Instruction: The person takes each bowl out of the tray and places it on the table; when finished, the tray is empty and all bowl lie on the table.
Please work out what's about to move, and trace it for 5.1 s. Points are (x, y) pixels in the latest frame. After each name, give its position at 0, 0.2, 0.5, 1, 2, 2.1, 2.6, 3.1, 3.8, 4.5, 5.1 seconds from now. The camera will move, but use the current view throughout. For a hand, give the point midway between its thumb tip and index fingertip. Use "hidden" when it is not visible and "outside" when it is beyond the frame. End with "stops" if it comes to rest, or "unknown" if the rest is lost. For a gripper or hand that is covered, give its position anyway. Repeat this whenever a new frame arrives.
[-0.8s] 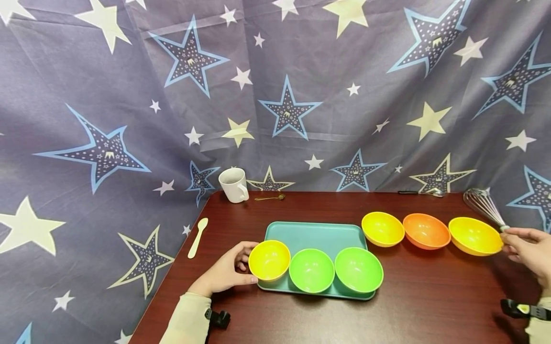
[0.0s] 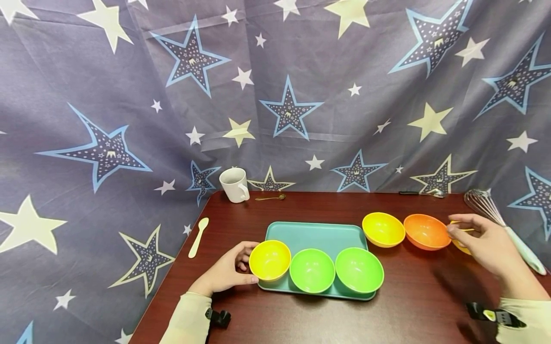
green plastic bowl: (359, 270) (359, 270) (359, 270) (359, 270) (359, 270) (359, 270) (358, 269) (358, 269) (363, 264) (383, 262) (392, 265)
right hand: (439, 224) (425, 223) (402, 227) (370, 243) (351, 264) (351, 265) (350, 266) (350, 267) (354, 262) (374, 260) (383, 261)

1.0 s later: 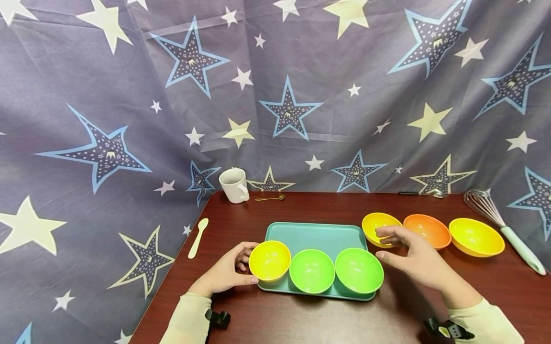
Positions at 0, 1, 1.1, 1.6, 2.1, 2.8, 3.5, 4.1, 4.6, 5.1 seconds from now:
green plastic bowl: (359, 271) (359, 270) (359, 270) (358, 269) (358, 269) (362, 264) (382, 261) (391, 265) (393, 270) (392, 270)
right hand: (369, 243) (351, 264) (351, 265) (350, 267) (350, 267) (354, 262) (374, 260) (382, 262) (384, 267) (385, 267)

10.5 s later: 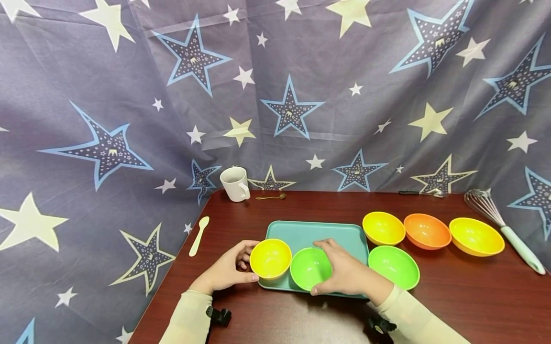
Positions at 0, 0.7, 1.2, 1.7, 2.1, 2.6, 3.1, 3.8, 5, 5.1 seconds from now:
green plastic bowl: (312, 269) (311, 269) (311, 269) (311, 269) (312, 268) (315, 263) (328, 253) (358, 247) (417, 244) (422, 245)
right hand: (305, 264) (306, 268) (306, 268) (306, 268) (306, 266) (310, 261) (322, 252) (350, 246) (408, 243) (413, 243)

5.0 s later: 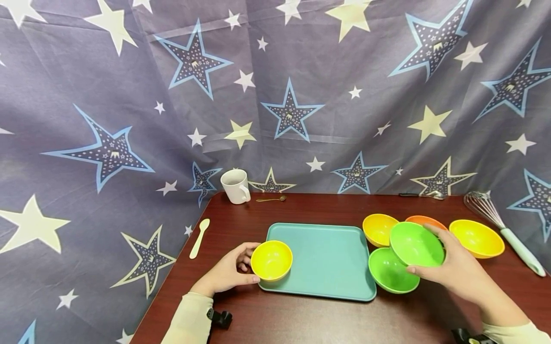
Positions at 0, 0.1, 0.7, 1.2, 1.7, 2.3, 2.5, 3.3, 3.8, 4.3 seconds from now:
green plastic bowl: (417, 246) (422, 247) (441, 256) (453, 264) (453, 268) (450, 272) stops
right hand: (408, 244) (413, 245) (433, 251) (446, 260) (445, 264) (442, 267) stops

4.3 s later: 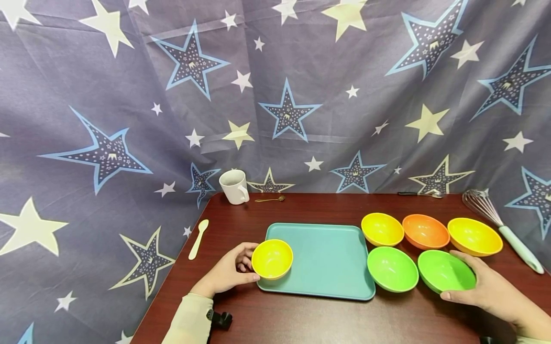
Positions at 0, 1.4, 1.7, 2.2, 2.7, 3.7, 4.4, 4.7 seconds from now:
right hand: (440, 268) (441, 261) (442, 251) (432, 242) (404, 230) (338, 237) (304, 242) (296, 242)

